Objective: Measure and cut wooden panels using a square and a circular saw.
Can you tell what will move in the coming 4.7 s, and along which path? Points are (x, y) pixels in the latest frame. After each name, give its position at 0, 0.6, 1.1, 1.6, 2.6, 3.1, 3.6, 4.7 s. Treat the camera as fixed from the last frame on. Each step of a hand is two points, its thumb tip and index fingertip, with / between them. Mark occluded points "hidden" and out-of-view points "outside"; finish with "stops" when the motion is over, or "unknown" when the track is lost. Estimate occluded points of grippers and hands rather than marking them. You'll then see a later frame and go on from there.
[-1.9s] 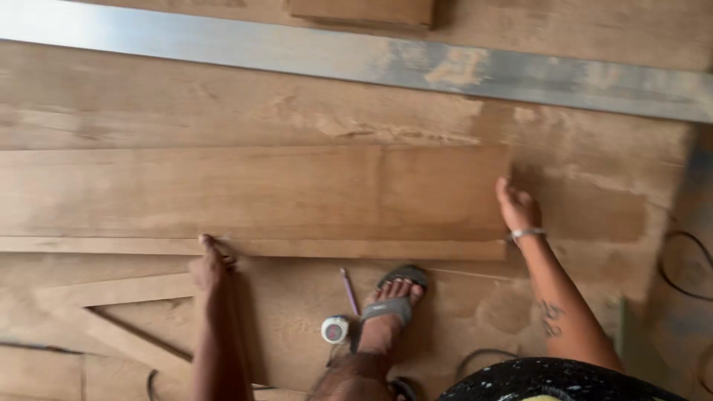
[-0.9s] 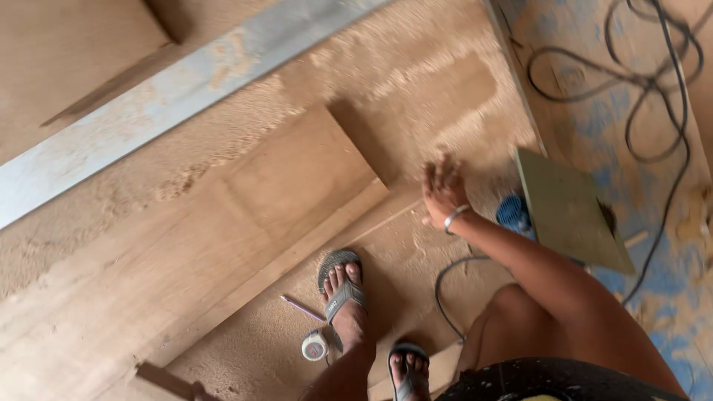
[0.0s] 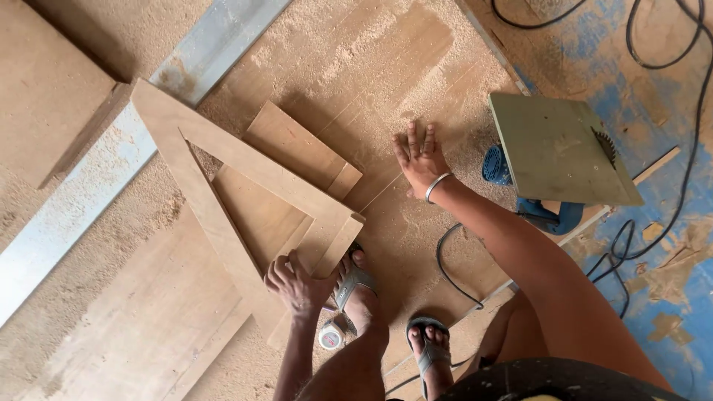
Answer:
wooden triangular square: (254, 166) (250, 152) (250, 144) (251, 148) (261, 147) (256, 138) (254, 139) (256, 148)
blue circular saw with green base plate: (555, 159) (555, 159) (555, 159) (578, 159) (498, 201) (470, 221) (440, 203) (444, 185)
left hand: (338, 260)/(293, 251) (330, 258)/(283, 244) (325, 259)/(283, 240) (331, 267)/(281, 246) (238, 217)/(199, 223) (241, 231)/(202, 239) (241, 233)/(206, 235) (244, 238)/(211, 241)
right hand: (407, 192)/(397, 131) (417, 202)/(410, 158) (624, 226)/(621, 228) (600, 197)/(584, 193) (515, 195)/(494, 208) (483, 238)/(485, 258) (457, 236)/(454, 242) (461, 222)/(453, 225)

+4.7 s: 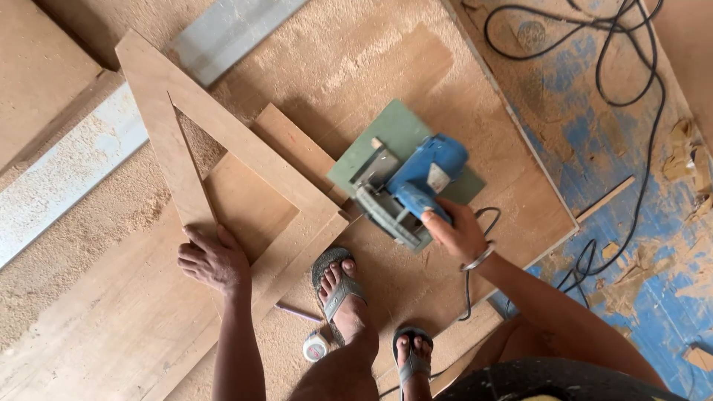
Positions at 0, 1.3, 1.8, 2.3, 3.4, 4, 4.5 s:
blue circular saw with green base plate: (408, 178) (392, 188) (378, 162) (342, 119) (343, 68) (423, 80) (440, 124)
left hand: (219, 226)/(185, 229) (206, 195)/(174, 183) (208, 191)/(178, 179) (207, 187)/(177, 174) (203, 190)/(170, 179) (197, 189)/(166, 179) (194, 190)/(162, 180)
right hand: (427, 215)/(422, 217) (408, 224)/(405, 226) (388, 195)/(386, 202) (348, 150)/(349, 161) (323, 106)/(323, 105) (456, 112)/(444, 118) (440, 170)/(438, 177)

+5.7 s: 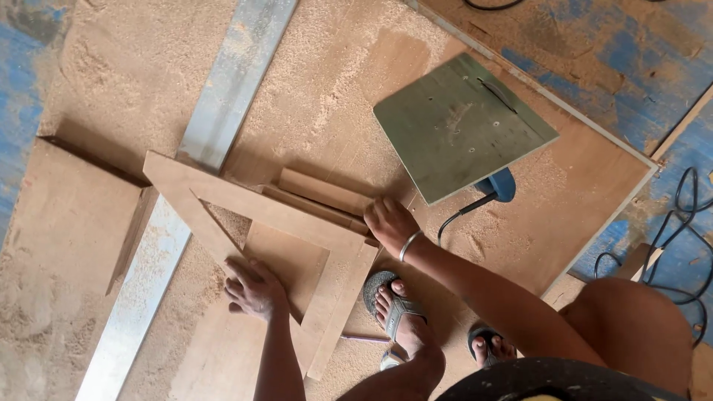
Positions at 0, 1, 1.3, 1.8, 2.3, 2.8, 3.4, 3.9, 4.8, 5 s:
wooden triangular square: (264, 209) (260, 206) (261, 205) (257, 210) (255, 207) (252, 204) (252, 207) (250, 209) stops
purple pencil: (364, 338) (364, 338) (364, 338) (364, 338) (364, 338) (364, 338) (366, 288) (368, 234) (374, 237) (378, 235)
narrow plywood offcut strip: (325, 193) (39, 52) hidden hidden hidden hidden hidden hidden hidden hidden
left hand: (254, 261)/(226, 260) (253, 261)/(226, 260) (254, 260)/(225, 259) (252, 265)/(224, 266) (253, 264)/(227, 270) (253, 269)/(227, 268) (253, 274)/(227, 275) stops
right hand: (377, 216)/(369, 203) (281, 215)/(281, 188) (332, 235)/(338, 209) (358, 259)/(372, 222) (361, 255)/(368, 220) (359, 250)/(352, 224) (357, 344)/(372, 347) (372, 249)/(358, 240) (368, 235)/(361, 236) (367, 233)/(364, 233)

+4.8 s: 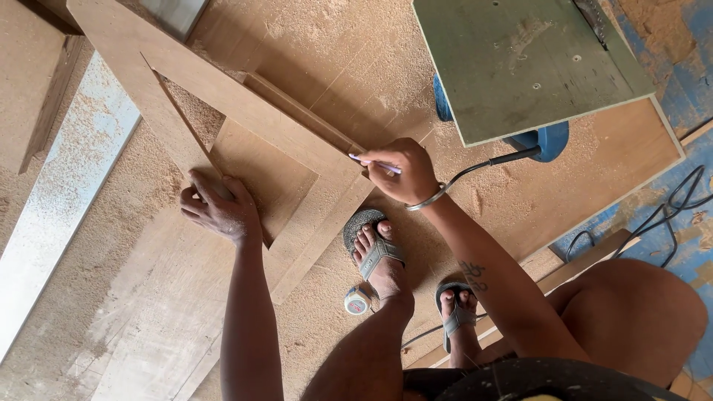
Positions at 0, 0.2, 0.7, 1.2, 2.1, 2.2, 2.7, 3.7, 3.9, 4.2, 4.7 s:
wooden triangular square: (234, 100) (234, 102) (249, 112) (243, 109) (242, 111) (243, 112) (244, 111) (237, 111) stops
purple pencil: (375, 164) (383, 160) (284, 99) (306, 105) (376, 176) (375, 176) (378, 181) (375, 177) stops
left hand: (224, 181)/(190, 172) (225, 182)/(194, 173) (236, 185)/(203, 177) stops
right hand: (370, 160)/(363, 159) (372, 155)/(369, 154) (274, 104)/(270, 95) (298, 102)/(292, 105) (350, 188)/(371, 189) stops

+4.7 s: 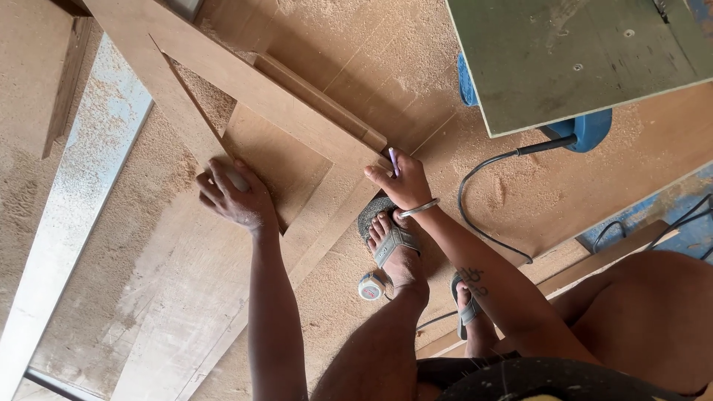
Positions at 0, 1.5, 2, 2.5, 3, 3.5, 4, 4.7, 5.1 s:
blue circular saw with green base plate: (575, 53) (575, 53) (536, 47) (473, 43) (343, 130) (384, 162) (372, 164) (322, 145) (391, 115)
purple pencil: (394, 162) (424, 188) hidden hidden hidden hidden hidden hidden hidden
left hand: (236, 162)/(213, 160) (325, 129)/(293, 110) (322, 128)/(293, 110) (333, 134)/(302, 116) (332, 134)/(300, 116) (333, 137)/(303, 118) (333, 134)/(302, 115) stops
right hand: (366, 169)/(386, 173) (422, 193)/(428, 179) (571, 124)/(551, 118) (599, 76)/(611, 41) (519, 130)/(498, 132) (508, 179)/(504, 179) (490, 174)/(485, 175) (457, 149)/(453, 155) (506, 141)/(494, 146)

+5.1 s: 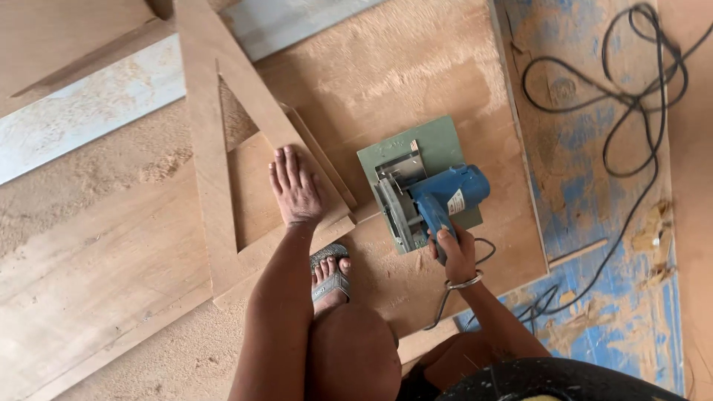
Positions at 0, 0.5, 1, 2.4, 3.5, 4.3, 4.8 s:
blue circular saw with green base plate: (424, 189) (431, 204) (402, 198) (351, 134) (445, 100) (462, 133) (462, 133)
right hand: (442, 230)/(430, 231) (444, 257)/(436, 246) (418, 250)/(414, 250) (375, 174)/(368, 184) (495, 152)/(470, 154) (438, 206)/(428, 201) (308, 174)/(328, 142)

